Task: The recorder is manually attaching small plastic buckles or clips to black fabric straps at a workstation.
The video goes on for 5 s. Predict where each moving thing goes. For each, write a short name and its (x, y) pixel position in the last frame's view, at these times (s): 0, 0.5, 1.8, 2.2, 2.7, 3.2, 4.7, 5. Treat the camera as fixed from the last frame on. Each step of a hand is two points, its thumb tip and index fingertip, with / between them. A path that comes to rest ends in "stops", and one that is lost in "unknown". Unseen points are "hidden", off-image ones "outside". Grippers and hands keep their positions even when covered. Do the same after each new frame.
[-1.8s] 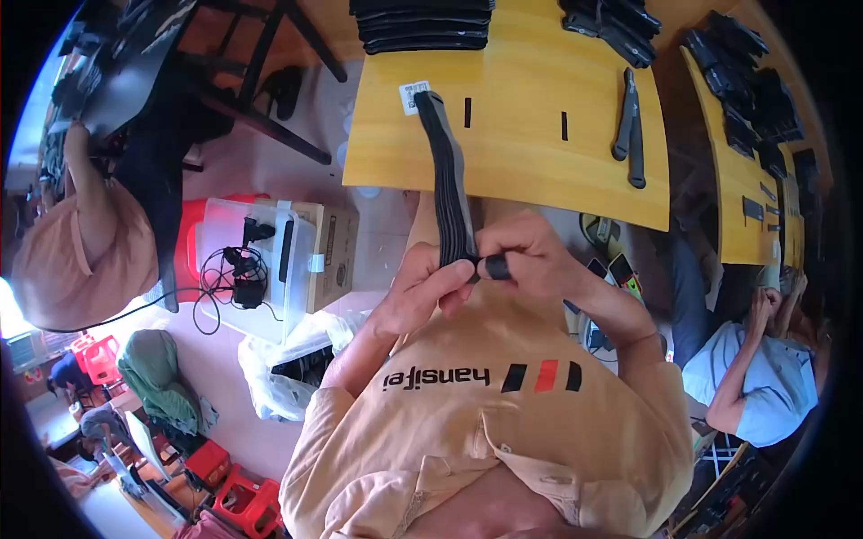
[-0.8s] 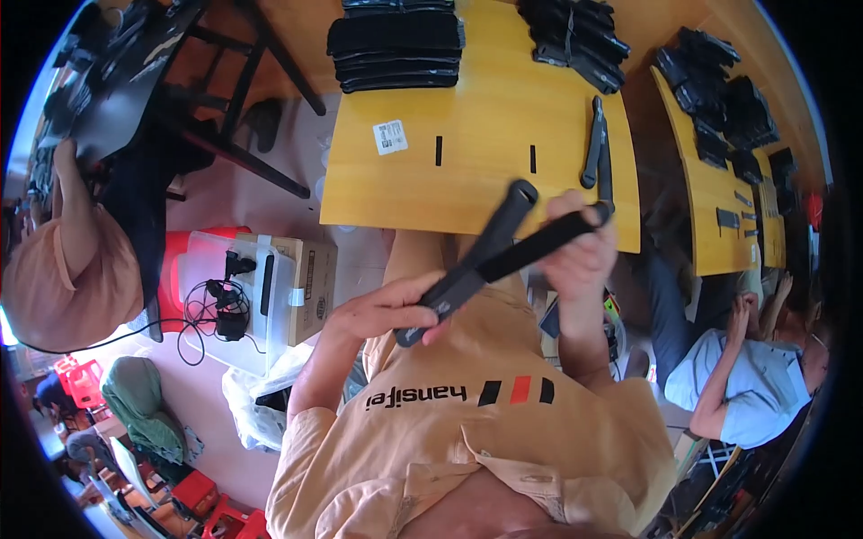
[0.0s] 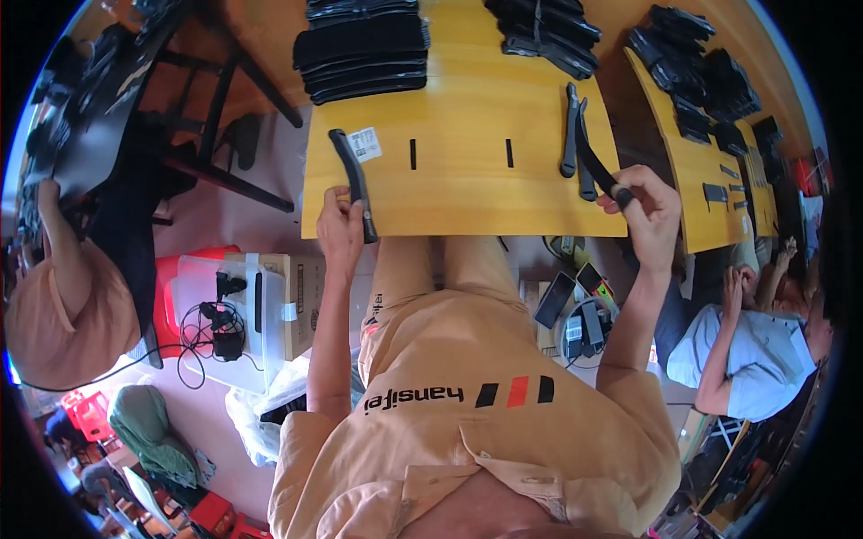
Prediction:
dark gray strap with white logo: (592, 160) (496, 174) (461, 145) stops
left hand: (361, 203)/(350, 193) (390, 171)/(376, 138) (402, 141)/(397, 144) (405, 140)/(399, 141) (404, 142)/(397, 143) (403, 141)/(398, 142) (366, 188)/(348, 185) (371, 188)/(368, 189)
right hand: (621, 188)/(616, 188) (578, 219)/(571, 203) (524, 147)/(517, 140) (520, 151)/(515, 143) (521, 145)/(516, 138) (519, 145)/(515, 141) (522, 214)/(513, 198) (458, 252)/(435, 233)

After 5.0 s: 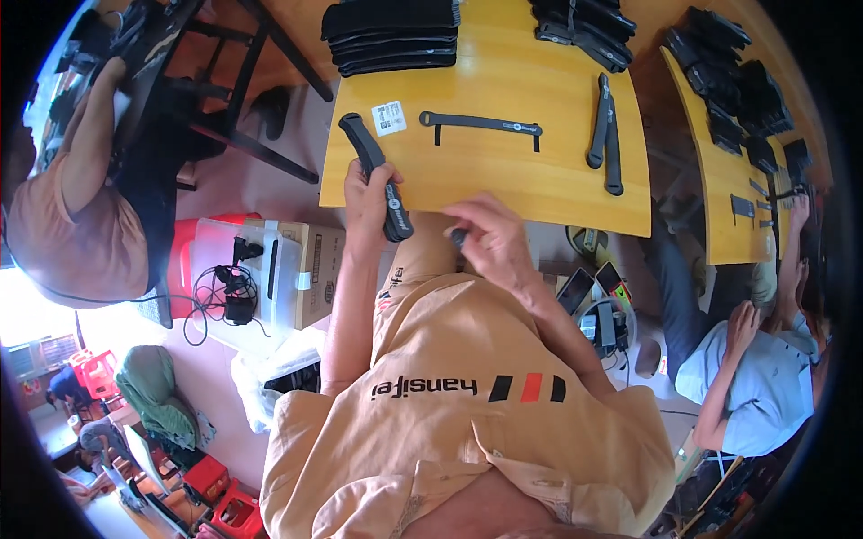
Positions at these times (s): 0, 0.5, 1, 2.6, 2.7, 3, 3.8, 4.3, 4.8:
bundle of dark gray straps: (376, 170) (408, 162) (415, 150) (427, 154) (428, 153) (423, 151) (422, 150) (423, 158) (417, 167)
left hand: (389, 161)/(387, 163) (446, 203)/(449, 189) (457, 199)/(453, 184) (467, 207)/(464, 191) (467, 207)/(464, 190) (470, 211)/(464, 188) (469, 221)/(460, 184) (463, 224)/(458, 194) (461, 233)/(464, 208)
right hand: (472, 232)/(449, 210) (465, 223)/(461, 201) (490, 226)/(477, 208) (498, 222)/(480, 208) (498, 221)/(480, 205) (496, 218)/(486, 202) (490, 223)/(481, 207) (490, 230)/(475, 212) (477, 236)/(474, 223)

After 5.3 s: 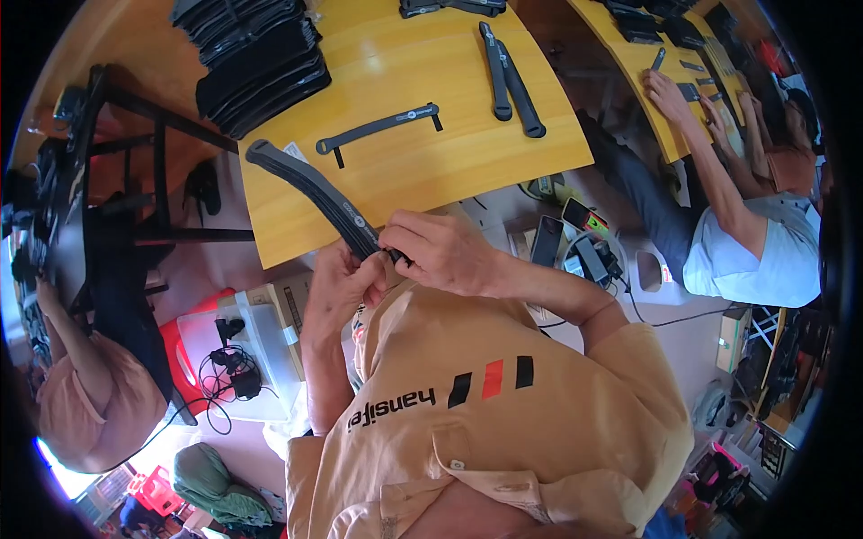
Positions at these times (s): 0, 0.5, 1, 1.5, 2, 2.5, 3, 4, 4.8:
bundle of dark gray straps: (324, 197) (347, 207) (384, 228) (391, 235) (402, 226) (386, 201) (396, 206) (409, 201) (288, 210)
dark gray strap with white logo: hidden hidden hidden hidden hidden hidden hidden (435, 208) (542, 98)
left hand: (378, 255)/(381, 260) (387, 277)/(384, 288) (414, 315)/(399, 330) (417, 321)/(396, 344) (413, 308)/(403, 322) (407, 265)/(405, 286) (417, 269)/(409, 300) (393, 262)/(388, 292) (309, 242)/(337, 258)
right hand: (403, 255)/(391, 245) (409, 274)/(403, 265) (439, 305)/(436, 301) (438, 316)/(437, 304) (428, 295)/(434, 302) (446, 253)/(435, 256) (438, 272)/(437, 266) (461, 167)/(461, 185) (596, 98)/(588, 106)

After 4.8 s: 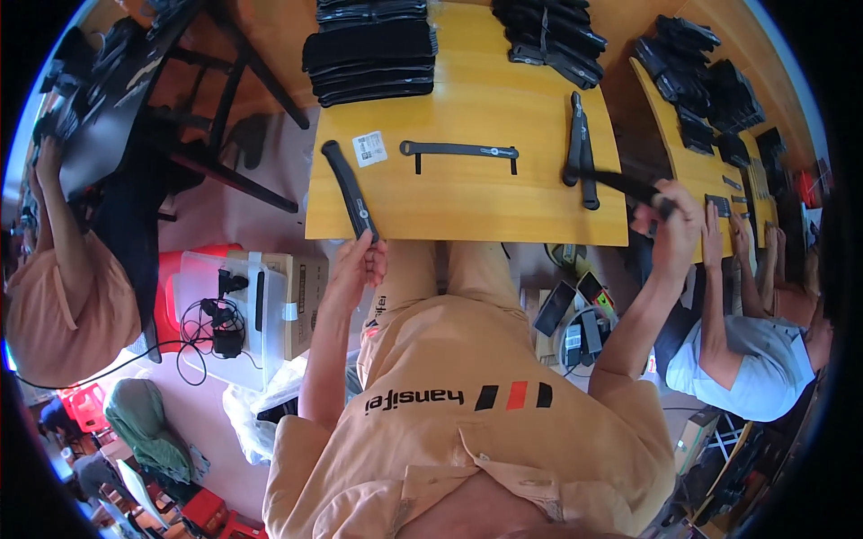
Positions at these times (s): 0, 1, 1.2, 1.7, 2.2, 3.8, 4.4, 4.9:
dark gray strap with white logo: (622, 183) (485, 224) (481, 223) (460, 174) (458, 162) stops
left hand: (364, 230)/(383, 255) (497, 230)/(490, 236) (488, 223)/(480, 226) (419, 172)/(412, 175) (414, 158)/(410, 159) (408, 161)/(400, 162) (407, 159)/(400, 162) unknown
right hand: (662, 198)/(654, 202) (537, 233)/(530, 210) (521, 226)/(514, 215) (525, 181)/(521, 176) (520, 170)/(517, 165) (520, 171)/(524, 163) stops

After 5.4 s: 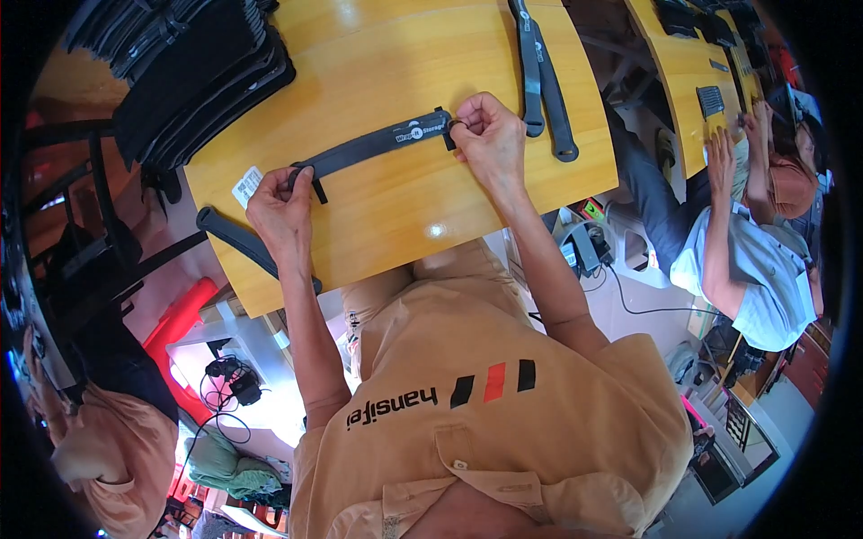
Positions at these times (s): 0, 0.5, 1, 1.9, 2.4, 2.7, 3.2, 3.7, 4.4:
bundle of dark gray straps: (254, 247) (254, 247) (254, 247) (254, 247) (254, 247) (254, 247) (254, 247) (264, 241) (268, 309)
dark gray strap with white logo: (374, 146) (372, 145) (365, 140) (355, 151) (362, 145) (363, 144) (364, 156) stops
left hand: (306, 171)/(299, 175) (307, 166)/(296, 172) (302, 158)/(283, 161) (428, 176)/(398, 126) (409, 178)/(375, 132) (367, 184)/(315, 151) (287, 277)/(268, 258) (295, 260)/(285, 254) (310, 307)/(317, 284)
right hand: (455, 125)/(461, 118) (452, 122)/(459, 119) (450, 110)/(451, 109) (445, 154)/(427, 122) (446, 151)/(426, 122) (448, 150)/(426, 120) (400, 223)/(379, 196) (324, 273)/(312, 249) (390, 313)/(365, 315)

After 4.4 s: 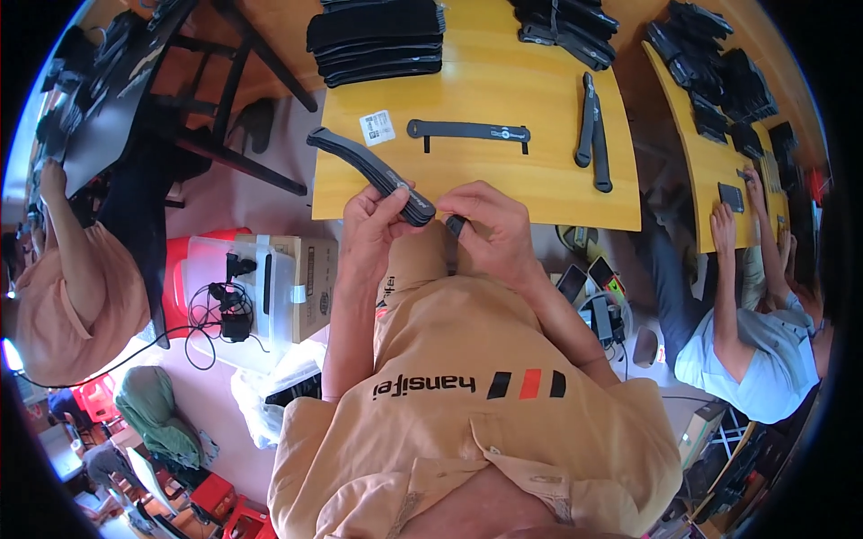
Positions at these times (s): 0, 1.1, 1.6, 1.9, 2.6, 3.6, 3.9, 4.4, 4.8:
bundle of dark gray straps: (374, 168) (390, 163) (401, 172) (407, 170) (409, 173) (402, 173) (401, 178) (383, 185) (393, 184)
left hand: (402, 188)/(411, 184) (426, 199)/(426, 195) (430, 201)/(436, 200) (434, 202)/(440, 200) (431, 201)/(440, 203) (433, 200)/(438, 201) (425, 201)/(434, 203) (427, 227)/(430, 235) (428, 226)/(434, 238)
right hand: (459, 220)/(445, 205) (464, 234)/(448, 218) (477, 223)/(460, 208) (466, 235)/(453, 217) (466, 232)/(454, 218) (474, 235)/(459, 220) (465, 236)/(457, 224) (447, 238)/(440, 226) (441, 235)/(441, 224)

